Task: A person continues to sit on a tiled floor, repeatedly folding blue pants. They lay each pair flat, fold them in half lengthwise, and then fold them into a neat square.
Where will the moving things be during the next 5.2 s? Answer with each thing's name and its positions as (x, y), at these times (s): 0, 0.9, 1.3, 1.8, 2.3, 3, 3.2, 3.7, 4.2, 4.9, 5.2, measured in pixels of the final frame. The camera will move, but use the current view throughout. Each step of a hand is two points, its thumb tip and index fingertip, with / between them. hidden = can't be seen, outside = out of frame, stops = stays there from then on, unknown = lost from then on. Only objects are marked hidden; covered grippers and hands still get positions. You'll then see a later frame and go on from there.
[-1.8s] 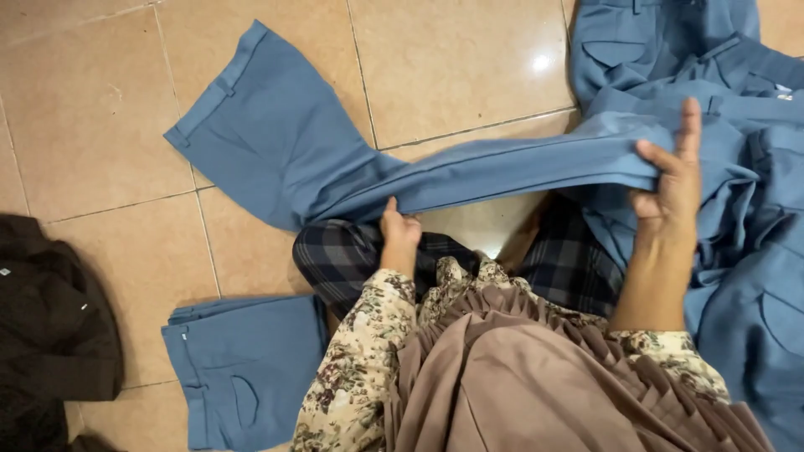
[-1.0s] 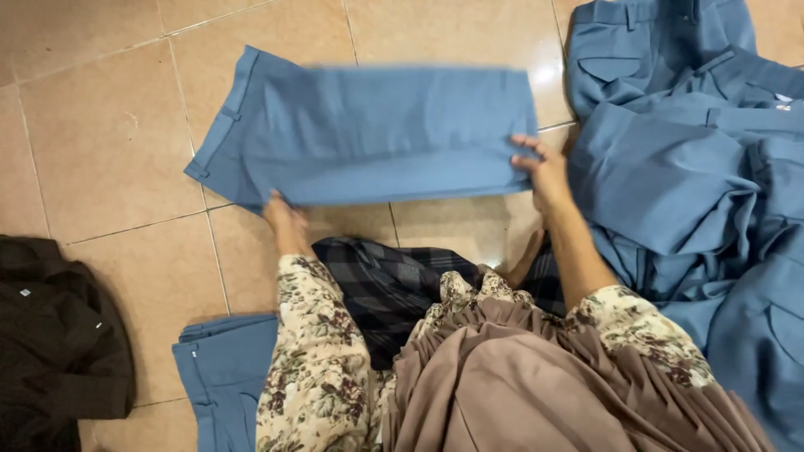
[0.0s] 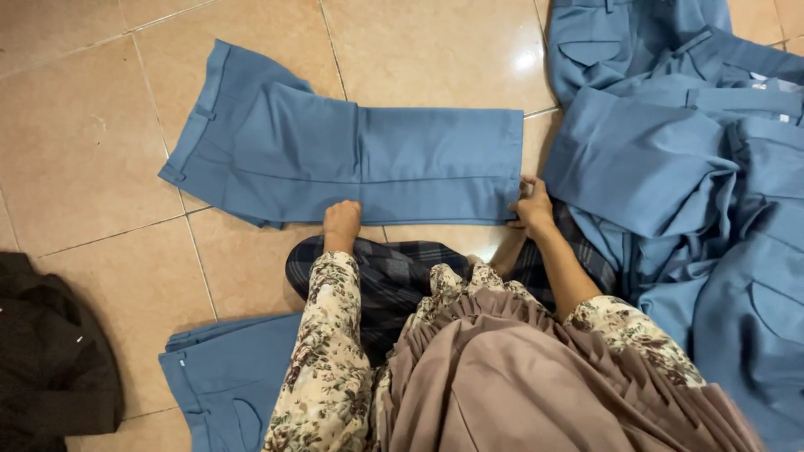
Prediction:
blue pants: (337, 153) (339, 157) (339, 155) (405, 164) (351, 149) (345, 160) (362, 159) (448, 157) (415, 156) stops
left hand: (350, 213)/(353, 216) (351, 210)/(351, 215) (365, 209)/(351, 174) (480, 220)/(474, 189) (410, 190)/(415, 180) (362, 209)/(341, 184) (372, 197)/(358, 180) (459, 223)/(460, 183) (334, 155)/(359, 179) (344, 212)/(332, 200) (395, 199)/(352, 181)
right hand: (508, 206)/(525, 180) (504, 183)/(524, 179) (487, 164)/(503, 157) (574, 173)/(582, 141) (421, 164)/(442, 125) (479, 193)/(508, 173) (488, 182)/(505, 148) (541, 162)/(560, 127) (404, 193)/(400, 154) (469, 206)/(468, 174) (487, 170)/(482, 160)

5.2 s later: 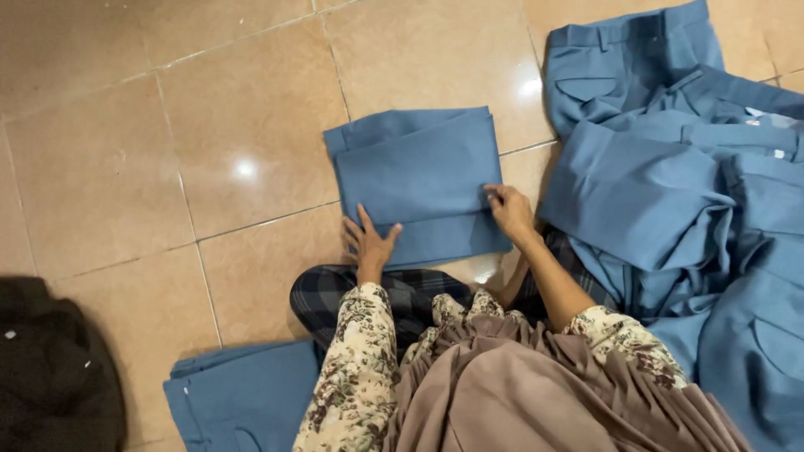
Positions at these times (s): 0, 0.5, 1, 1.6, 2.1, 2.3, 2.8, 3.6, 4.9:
blue pants: (417, 186) (416, 189) (398, 198) (408, 177) (405, 172) (407, 167) (408, 171) (419, 171) (408, 182)
left hand: (399, 225)/(357, 207) (369, 225)/(337, 225) (358, 207)/(347, 218) (369, 172)/(356, 158) (353, 238)/(340, 231) (354, 233)/(345, 231) (357, 242)/(343, 241) (390, 231)/(383, 248) (358, 193)/(352, 203)
right hand: (490, 196)/(486, 186) (455, 242)/(466, 204) (462, 258)/(448, 214) (482, 225)/(484, 203) (484, 230)/(488, 223) (490, 223)/(487, 221) (490, 232)/(496, 231) (500, 229)/(502, 215) (451, 166)/(455, 155)

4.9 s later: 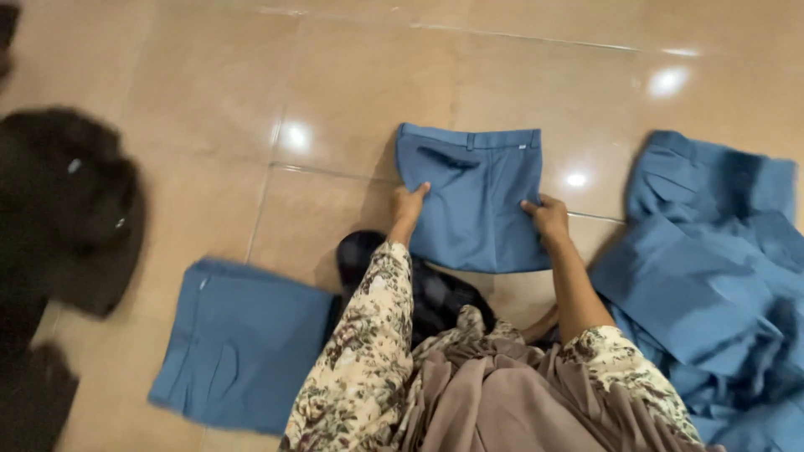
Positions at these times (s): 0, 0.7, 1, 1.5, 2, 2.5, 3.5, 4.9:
blue pants: (472, 197) (294, 198) (330, 223) (284, 282) (236, 322) stops
blue pants: (773, 408) (773, 408) (773, 408) (773, 408) (773, 408) (773, 408) (773, 408) (647, 286)
left hand: (426, 184)/(414, 192) (227, 225)/(216, 230) (306, 272)/(296, 279) (283, 343)/(275, 352) (239, 347)/(196, 357) (290, 248)/(253, 238) (480, 186)/(460, 156) (446, 212)/(446, 185)
right hand: (520, 201)/(527, 194) (363, 179)/(365, 170) (395, 220)/(398, 202) (352, 248)/(344, 226) (270, 303)/(247, 279) (314, 233)/(305, 200) (515, 190)/(533, 163) (541, 242)/(546, 225)

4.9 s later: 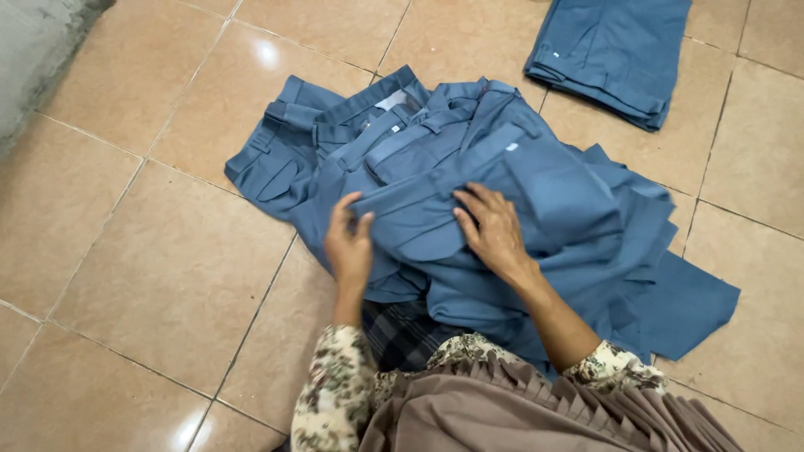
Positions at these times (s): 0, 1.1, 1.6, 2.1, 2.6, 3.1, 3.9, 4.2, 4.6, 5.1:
blue pants: (528, 220) (551, 264) (630, 312) (631, 312) (590, 269) (574, 141) (446, 181) (437, 186) (379, 185) (334, 151)
left hand: (368, 217)/(357, 194) (397, 257)/(402, 249) (471, 251)/(491, 239) (492, 161)/(502, 150) (449, 131)/(457, 121) (312, 80)/(327, 71) (336, 212)/(325, 231) (361, 188)/(366, 210) (253, 180)/(271, 184) (160, 163)/(185, 156)
right hand: (457, 211)/(456, 195) (489, 281)/(476, 277) (565, 193)/(571, 191) (597, 206)/(587, 200) (612, 246)/(622, 245) unknown

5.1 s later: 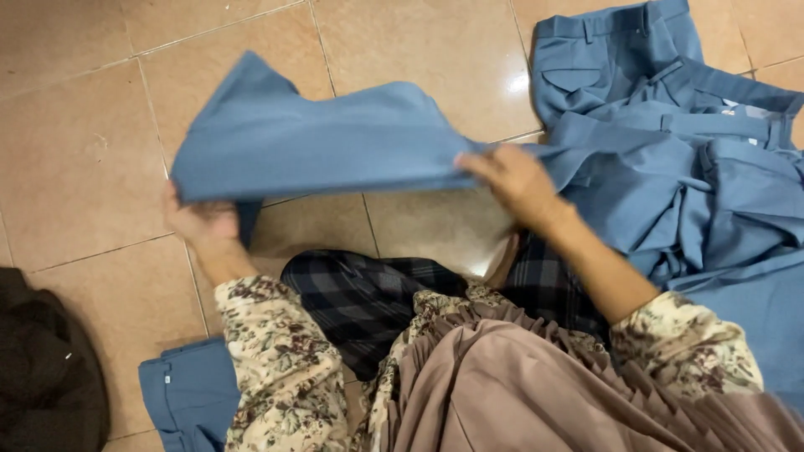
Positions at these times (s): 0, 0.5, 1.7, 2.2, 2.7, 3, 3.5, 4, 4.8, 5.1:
blue pants: (339, 144) (350, 198) (346, 184) (347, 183) (356, 191) stops
left hand: (166, 178)/(189, 164) (240, 235)/(217, 241) (358, 232)/(356, 226) (362, 238)/(358, 235) (373, 227)/(363, 210) (392, 238)/(360, 202) (396, 242)/(361, 201) (397, 244)/(361, 204) (397, 239)/(360, 199) (378, 222)/(353, 201)
right hand: (494, 171)/(468, 162) (459, 243)/(447, 234) (494, 183)/(507, 176) (509, 191)/(513, 174) (456, 194)/(459, 169) (388, 223)/(385, 196) (424, 170)/(428, 146) (480, 140)/(487, 119) (490, 184)/(519, 162) (486, 191)/(502, 179)

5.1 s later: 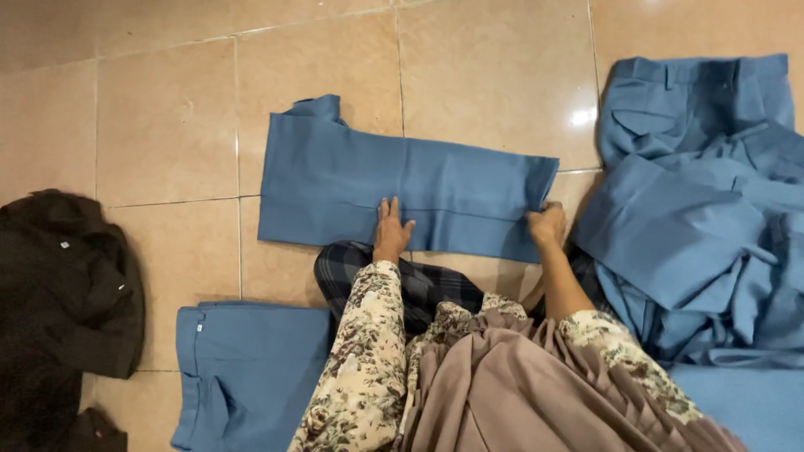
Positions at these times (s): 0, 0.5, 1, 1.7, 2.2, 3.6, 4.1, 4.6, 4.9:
blue pants: (402, 191) (465, 184) (450, 180) (423, 175) (420, 177) (418, 182) (514, 182) (459, 185) (458, 184)
left hand: (414, 223)/(394, 198) (481, 208)/(473, 190) (503, 206)/(496, 199) (421, 195)/(409, 190) (409, 211)/(411, 194) (444, 230)/(430, 204) (550, 228)/(539, 210) (393, 182)/(396, 197) (396, 205)/(389, 198)
right hand: (528, 214)/(546, 206) (609, 187)/(622, 165) (564, 183)/(583, 156) (520, 223)/(533, 199) (522, 219)/(530, 194) (548, 194)/(568, 184) (624, 166)/(626, 154) (470, 198)/(471, 175) (509, 220)/(517, 199)

